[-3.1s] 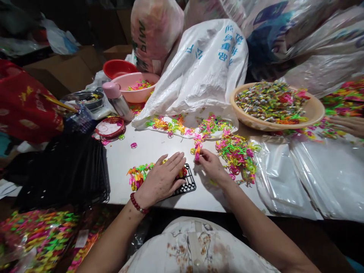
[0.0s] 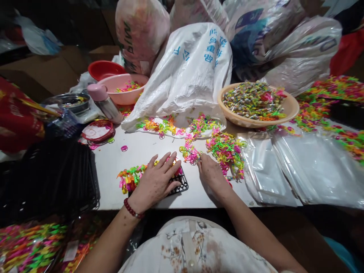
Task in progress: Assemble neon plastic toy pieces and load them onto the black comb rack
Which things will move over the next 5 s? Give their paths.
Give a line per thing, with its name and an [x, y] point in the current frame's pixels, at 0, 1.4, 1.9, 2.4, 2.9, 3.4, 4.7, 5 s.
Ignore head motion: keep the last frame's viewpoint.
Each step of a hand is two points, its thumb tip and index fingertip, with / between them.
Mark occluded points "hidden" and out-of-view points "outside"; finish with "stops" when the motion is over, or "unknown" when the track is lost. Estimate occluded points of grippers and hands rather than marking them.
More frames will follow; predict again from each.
black plastic comb rack: [158, 183] [154, 179] [155, 165] [151, 167] [147, 167] [146, 165] [153, 164] [154, 165]
bunch of pink, yellow and green toy pieces: hidden [189, 156] [186, 155] [157, 179] [144, 189] [144, 190] [140, 190] [140, 192]
left hand: [179, 180]/[182, 162] [171, 167]/[172, 150] [167, 147]/[163, 132] [130, 185]/[138, 167] [127, 185]/[135, 167] [129, 185]/[135, 167] [138, 190]/[134, 188] [139, 191]/[134, 186]
right hand: [200, 162]/[200, 162] [196, 153]/[192, 154] [190, 157]/[187, 157] [155, 184]/[154, 185] [147, 192]/[141, 191] [148, 192]/[140, 193] [145, 192]/[141, 194] [143, 196]/[140, 195]

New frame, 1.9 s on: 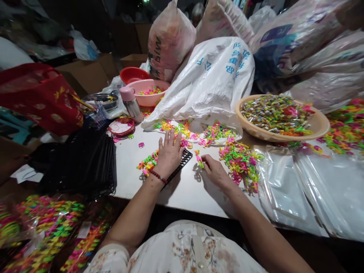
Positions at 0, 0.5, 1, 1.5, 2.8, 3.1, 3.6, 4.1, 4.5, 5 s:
bunch of pink, yellow and green toy pieces: [199, 159] [170, 177] [157, 185] [156, 186] [153, 185] [153, 187] [156, 186] [153, 181] [155, 181] hidden
bunch of pink and red toy pieces: hidden hidden hidden hidden hidden hidden [236, 191] [200, 180] [163, 175] [160, 179]
left hand: [181, 149]/[180, 134] [145, 178]/[154, 163] [143, 178]/[152, 162] [144, 178]/[152, 163] [151, 185]/[146, 183] [152, 186]/[146, 181] [147, 194]/[138, 179] [159, 183]/[151, 166] [155, 184]/[149, 166] [157, 186]/[152, 165]
right hand: [202, 162]/[199, 162] [166, 182]/[166, 183] [158, 189]/[153, 187] [159, 188]/[152, 188] [155, 188]/[152, 190] [153, 192]/[151, 190] [238, 194]/[232, 187] [201, 186]/[197, 182] [159, 181]/[162, 184] [161, 183]/[160, 185]

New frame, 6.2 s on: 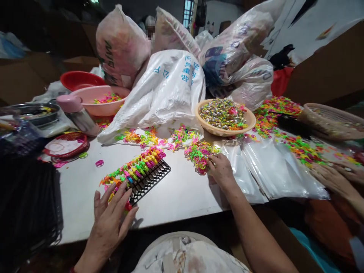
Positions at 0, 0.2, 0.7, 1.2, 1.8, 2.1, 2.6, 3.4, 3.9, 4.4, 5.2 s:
black plastic comb rack: [142, 179] [141, 180] [139, 175] [137, 176] [141, 177] [140, 177] [142, 176] [141, 175] [138, 173] stops
bunch of pink and red toy pieces: [129, 205] [126, 206] [121, 200] hidden hidden hidden hidden hidden hidden hidden hidden
bunch of green, pink and blue toy pieces: [208, 162] [201, 162] [138, 190] [133, 197] hidden hidden hidden hidden hidden hidden hidden
bunch of yellow and green toy pieces: hidden hidden hidden hidden hidden hidden hidden [217, 147] [149, 183] [138, 190] [137, 194]
left hand: [133, 206]/[132, 192] [133, 205]/[131, 187] [125, 208]/[119, 186] [129, 208]/[129, 187] [133, 206]/[134, 188] [135, 203]/[138, 186] [137, 204]/[139, 186] [133, 200]/[134, 183] [129, 204]/[130, 184] [130, 203]/[127, 183] [139, 199]/[141, 182]
right hand: [208, 160]/[207, 160] [201, 160]/[199, 159] [130, 198]/[133, 199] [134, 201]/[126, 199] [160, 187]/[156, 180] [214, 163]/[211, 161] [206, 160]/[205, 155] [213, 151]/[217, 149] [139, 190]/[142, 189] [138, 196]/[134, 197] [134, 199]/[130, 195]

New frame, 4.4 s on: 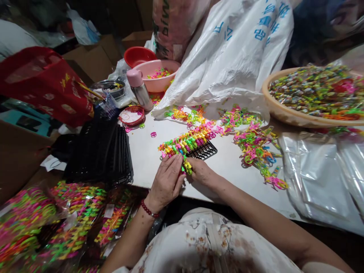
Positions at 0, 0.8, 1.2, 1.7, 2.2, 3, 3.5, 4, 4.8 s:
bunch of green and pink toy pieces: hidden hidden [263, 162] [226, 157] [192, 164] hidden hidden hidden hidden
bunch of yellow and magenta toy pieces: hidden hidden hidden hidden hidden hidden [260, 154] [237, 156] [200, 160]
left hand: [183, 176]/[185, 157] [191, 174]/[196, 160] [189, 173]/[197, 160] [188, 173]/[192, 155] [188, 174]/[191, 154] [193, 171]/[200, 157] [192, 173]/[199, 162] [187, 172]/[195, 154] [188, 172]/[194, 154]
right hand: [186, 171]/[183, 171] [182, 172]/[179, 168] [256, 165]/[258, 163] [220, 163]/[219, 162] [187, 167]/[185, 167] [212, 164]/[209, 161] [260, 160]/[255, 159] unknown

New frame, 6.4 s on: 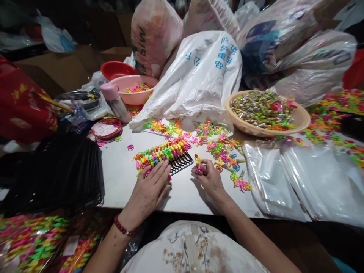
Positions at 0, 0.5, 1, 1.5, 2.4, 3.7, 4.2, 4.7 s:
bunch of yellow and magenta toy pieces: [200, 166] [189, 165] [172, 171] hidden hidden hidden hidden hidden
bunch of green and yellow toy pieces: hidden hidden hidden hidden [214, 155] [176, 172] stops
left hand: [167, 183]/[174, 167] [166, 183]/[170, 163] [164, 182]/[170, 163] [175, 181]/[180, 165] [173, 181]/[178, 165] [173, 181]/[179, 163] [179, 179]/[183, 163] [173, 176]/[177, 160]
right hand: [194, 170]/[198, 166] [178, 173]/[182, 173] [169, 173]/[165, 173] [171, 176]/[166, 171] [214, 156]/[212, 155] [173, 173]/[170, 172] [197, 155]/[199, 155] [199, 161]/[203, 155]

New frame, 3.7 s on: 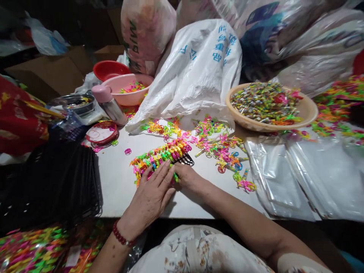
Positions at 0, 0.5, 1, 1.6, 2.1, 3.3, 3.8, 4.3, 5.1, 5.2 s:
bunch of green and pink toy pieces: hidden hidden [199, 156] [180, 168] hidden hidden hidden hidden hidden hidden
bunch of orange, red and yellow toy pieces: hidden hidden hidden hidden hidden [222, 155] [192, 166] [184, 168] stops
left hand: [172, 188]/[177, 168] [179, 186]/[181, 168] [172, 182]/[175, 164] [172, 184]/[173, 160] [176, 183]/[179, 163] [177, 186]/[182, 164] [178, 186]/[181, 161] [179, 187]/[182, 161] [181, 179]/[184, 161] [181, 178]/[184, 160]
right hand: [173, 177]/[169, 176] [197, 157]/[199, 156] [199, 164]/[203, 157] [175, 173]/[176, 175] unknown

